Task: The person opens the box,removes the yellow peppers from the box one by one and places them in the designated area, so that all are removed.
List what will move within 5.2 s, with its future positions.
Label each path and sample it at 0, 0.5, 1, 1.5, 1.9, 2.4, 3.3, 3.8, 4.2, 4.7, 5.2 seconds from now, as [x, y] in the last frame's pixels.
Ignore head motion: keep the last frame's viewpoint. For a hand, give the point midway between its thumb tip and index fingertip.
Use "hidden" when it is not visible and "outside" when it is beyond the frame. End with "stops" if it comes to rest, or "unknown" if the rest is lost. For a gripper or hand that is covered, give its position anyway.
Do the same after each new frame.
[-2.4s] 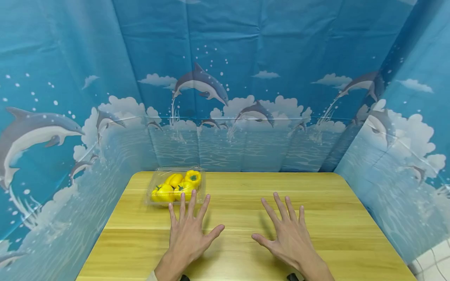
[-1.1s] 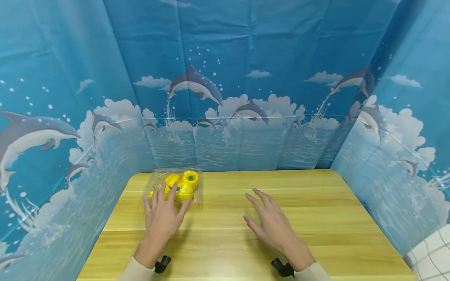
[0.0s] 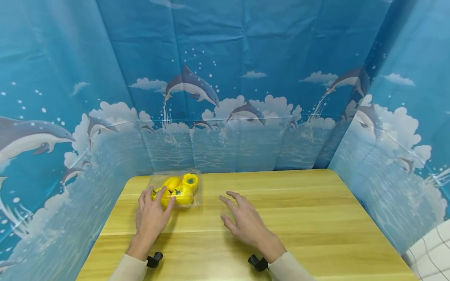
clear plastic clamshell box: [174, 190] [180, 194] [188, 197] [195, 198] [199, 199] [206, 202] [219, 205] [225, 209] [230, 212] [235, 214] [237, 215]
yellow bell pepper: [184, 195] [189, 199] [196, 203] [202, 205] [207, 205] [213, 208] [227, 213] [235, 216] [240, 219] [246, 221] [247, 221]
left hand: [176, 192] [183, 195] [190, 199] [197, 202] [200, 204] [206, 206] [211, 213] [216, 218] [220, 222] [224, 226] [225, 227]
right hand: [227, 206] [215, 206] [211, 208] [217, 211] [224, 213] [232, 214] [249, 220] [258, 224] [264, 226] [271, 228] [273, 228]

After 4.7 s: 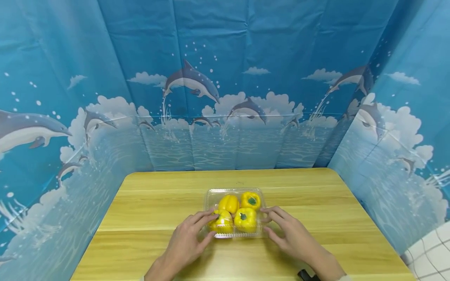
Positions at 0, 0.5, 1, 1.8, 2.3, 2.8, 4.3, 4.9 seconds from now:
left hand: [223, 224] [224, 225] [218, 225] [215, 228] [214, 229] [215, 232] [213, 235] [214, 236]
right hand: [270, 226] [272, 226] [270, 224] [244, 222] [230, 227] [221, 235] [215, 239] [216, 237]

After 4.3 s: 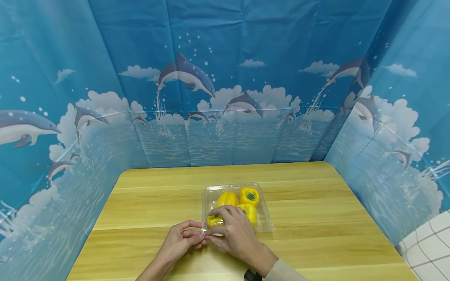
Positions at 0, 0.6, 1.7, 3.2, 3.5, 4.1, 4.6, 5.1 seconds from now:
left hand: [211, 231] [211, 232] [213, 232] [212, 230] [211, 229] [212, 224] stops
right hand: [213, 235] [214, 233] [216, 228] [244, 217] [251, 217] [253, 218] stops

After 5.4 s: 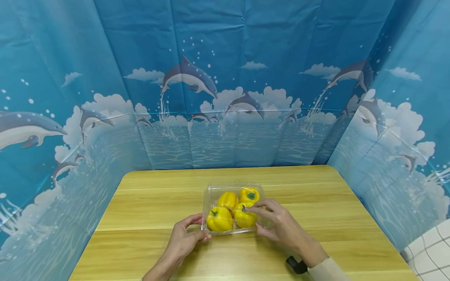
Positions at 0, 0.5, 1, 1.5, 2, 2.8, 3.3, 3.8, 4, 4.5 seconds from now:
left hand: [212, 223] [212, 223] [213, 224] [213, 226] [218, 231] [219, 218] stops
right hand: [259, 217] [259, 217] [262, 219] [262, 217] [259, 221] [257, 224] [259, 217] [260, 207] [262, 200] [267, 180]

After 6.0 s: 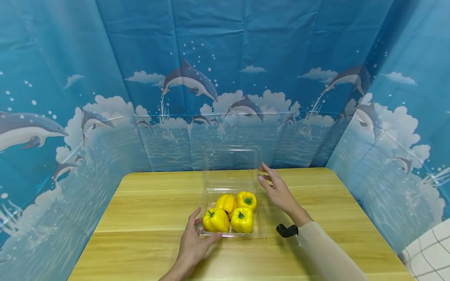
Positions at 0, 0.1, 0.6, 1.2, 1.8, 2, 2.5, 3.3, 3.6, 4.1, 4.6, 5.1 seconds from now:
right hand: [267, 169] [267, 170] [263, 175] [262, 184] [264, 184] [263, 184] [258, 192] [245, 213] [244, 216] stops

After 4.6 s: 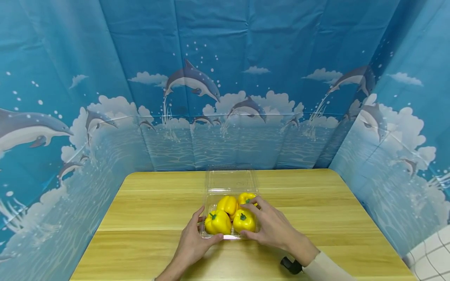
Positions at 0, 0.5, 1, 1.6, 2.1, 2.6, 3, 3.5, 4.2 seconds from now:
yellow bell pepper: [245, 221] [244, 221] [244, 220] [245, 217] [248, 211] [251, 205] [258, 198] [267, 192] [276, 190]
right hand: [247, 220] [248, 220] [249, 218] [250, 214] [253, 209] [257, 202] [264, 195] [273, 189] [282, 185]

